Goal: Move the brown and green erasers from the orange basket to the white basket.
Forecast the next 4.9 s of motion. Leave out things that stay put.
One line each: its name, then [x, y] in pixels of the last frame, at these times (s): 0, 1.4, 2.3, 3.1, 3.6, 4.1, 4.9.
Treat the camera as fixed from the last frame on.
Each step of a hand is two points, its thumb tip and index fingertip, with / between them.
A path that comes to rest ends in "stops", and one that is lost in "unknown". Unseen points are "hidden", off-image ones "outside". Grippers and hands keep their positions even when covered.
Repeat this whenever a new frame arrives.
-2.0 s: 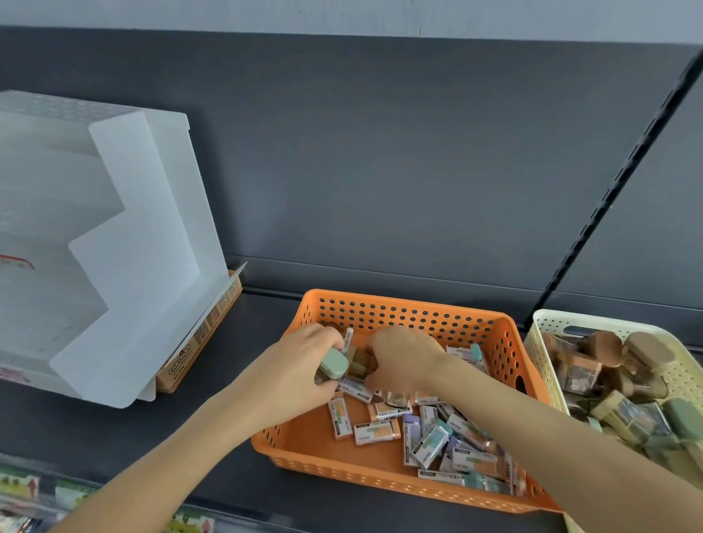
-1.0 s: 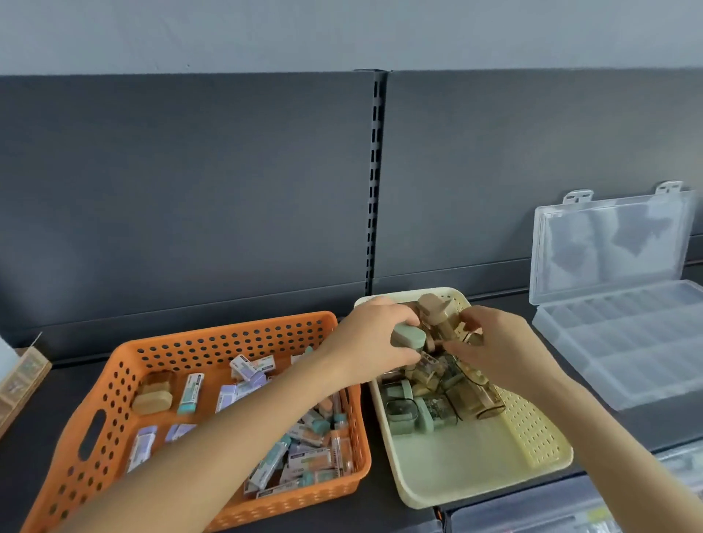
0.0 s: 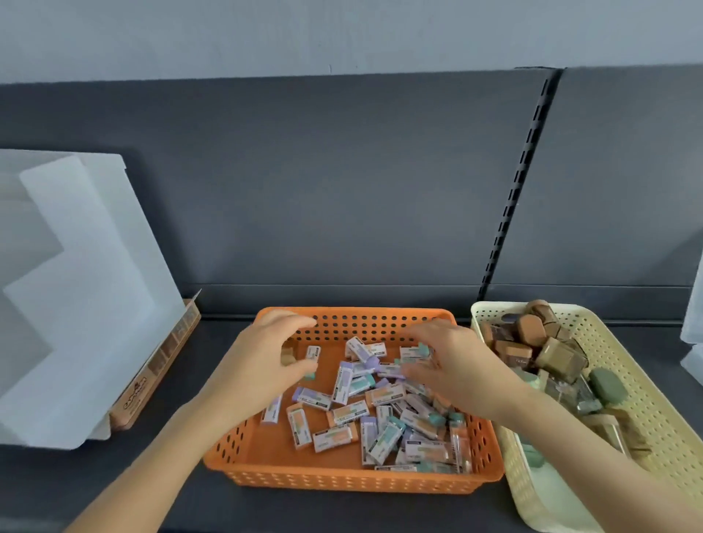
tan eraser: [288, 355] [420, 318] [513, 331] hidden hidden hidden hidden
left hand: [319, 357]/[320, 313] [295, 348]/[288, 306] [365, 350]/[365, 298] [406, 459]/[442, 421] [377, 441]/[412, 400] [428, 408]/[445, 338] [587, 381]/[559, 328]
right hand: [396, 361]/[391, 320] [412, 318]/[417, 292] [508, 349]/[499, 319] [456, 384]/[434, 386] [442, 381]/[427, 387] [510, 358]/[485, 334] [639, 392]/[607, 355]

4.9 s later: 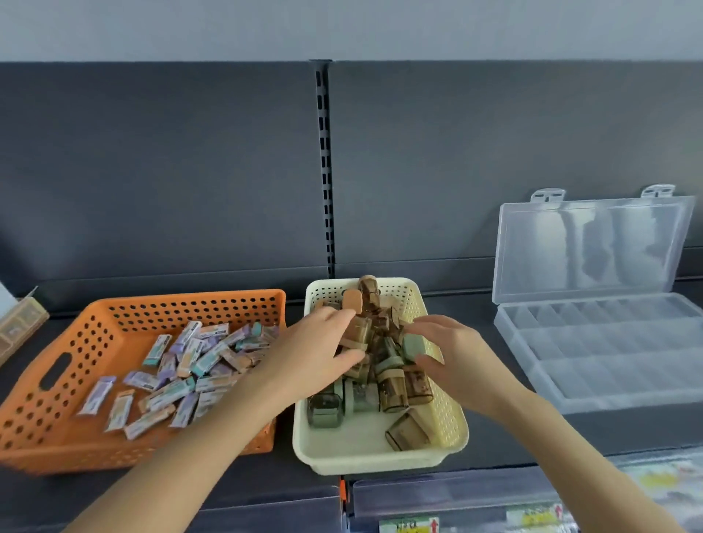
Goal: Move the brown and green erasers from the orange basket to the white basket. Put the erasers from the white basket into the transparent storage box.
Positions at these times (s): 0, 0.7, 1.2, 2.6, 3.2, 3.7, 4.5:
beige eraser: [355, 332] [310, 315] [293, 323] outside outside outside outside
beige eraser: hidden [353, 368] [354, 352] outside outside outside outside
left hand: [369, 345]/[360, 300] [322, 323]/[303, 289] [313, 333]/[295, 305] outside outside outside outside
right hand: [417, 350]/[400, 321] [353, 371]/[352, 346] [362, 367]/[355, 318] outside outside outside outside

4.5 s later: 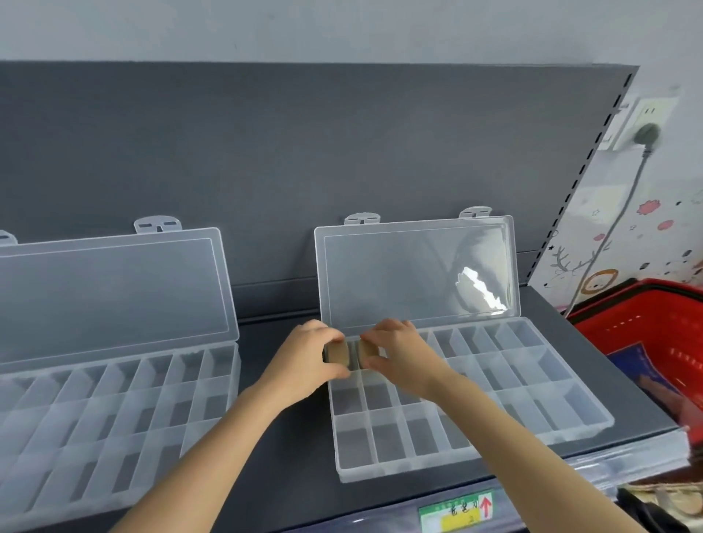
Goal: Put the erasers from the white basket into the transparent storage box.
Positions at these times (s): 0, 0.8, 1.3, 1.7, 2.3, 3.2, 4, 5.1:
left hand: [352, 368]/[346, 334] [322, 346]/[313, 302] [46, 445]/[39, 379] outside outside outside outside outside
right hand: [371, 354]/[374, 357] [335, 347]/[333, 315] [90, 432]/[101, 372] outside outside outside outside outside

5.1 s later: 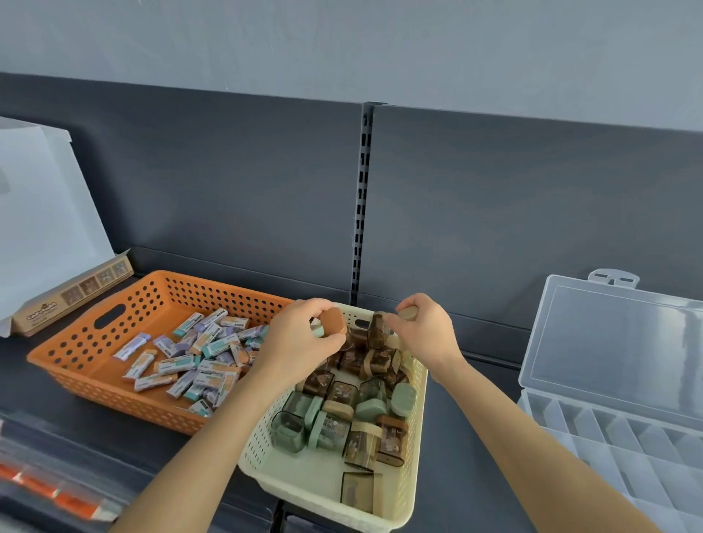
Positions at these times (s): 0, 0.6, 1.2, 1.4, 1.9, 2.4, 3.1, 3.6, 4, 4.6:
green eraser: [316, 327] [290, 340] [273, 347] [279, 344] [444, 372] outside outside outside outside outside
reddish-brown eraser: [332, 322] [310, 330] [297, 335] [303, 333] [466, 365] outside outside outside outside outside
tan eraser: [408, 314] [381, 330] [359, 331] [380, 323] [588, 398] outside outside outside outside outside
brown eraser: [378, 331] [359, 333] [345, 336] [354, 328] [543, 386] outside outside outside outside outside
left hand: [341, 333]/[340, 307] [324, 342]/[321, 324] [310, 347]/[307, 328] [317, 346]/[313, 325] [479, 384]/[479, 352] outside outside outside outside outside
right hand: [388, 312]/[397, 305] [360, 343]/[374, 328] [342, 342]/[349, 319] [351, 326]/[363, 307] [537, 381]/[558, 364] outside outside outside outside outside

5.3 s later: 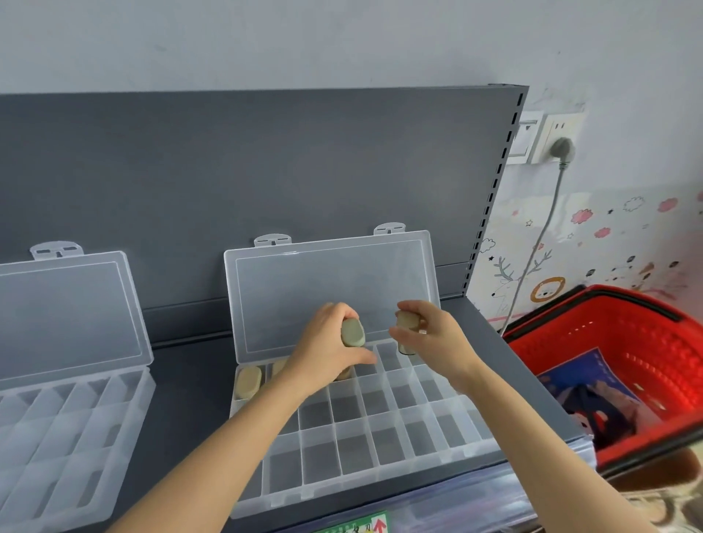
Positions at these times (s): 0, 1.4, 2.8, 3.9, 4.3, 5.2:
green eraser: [353, 332] [366, 359] stops
tan eraser: [408, 326] [396, 357] hidden hidden hidden hidden
left hand: [379, 354]/[358, 321] [355, 363]/[351, 330] outside outside outside outside
right hand: [391, 326]/[396, 302] [391, 366]/[385, 331] outside outside outside outside

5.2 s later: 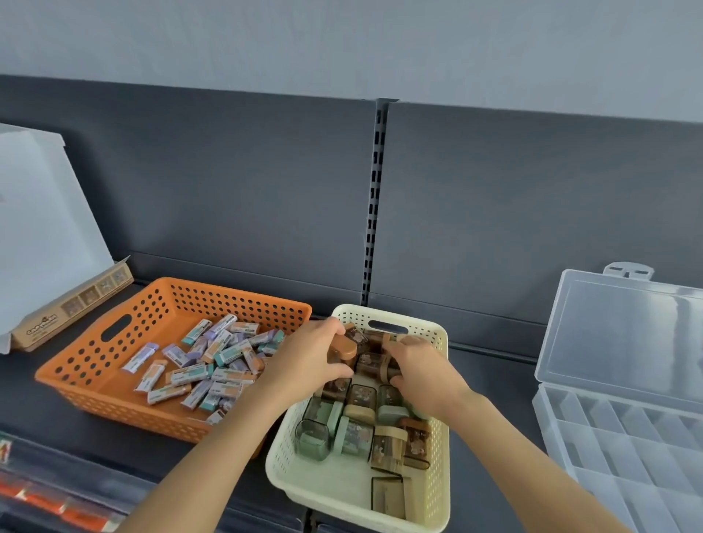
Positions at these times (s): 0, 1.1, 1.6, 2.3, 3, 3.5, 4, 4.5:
reddish-brown eraser: [342, 348] [310, 342] [379, 330] outside outside outside outside outside
pair of brown erasers: [389, 345] [356, 334] [437, 334] outside outside outside outside outside
left hand: [356, 366]/[346, 327] [322, 357]/[320, 316] [390, 345]/[392, 305] outside outside outside outside outside
right hand: [396, 369]/[386, 352] [349, 337]/[360, 344] [432, 319]/[429, 319] outside outside outside outside outside

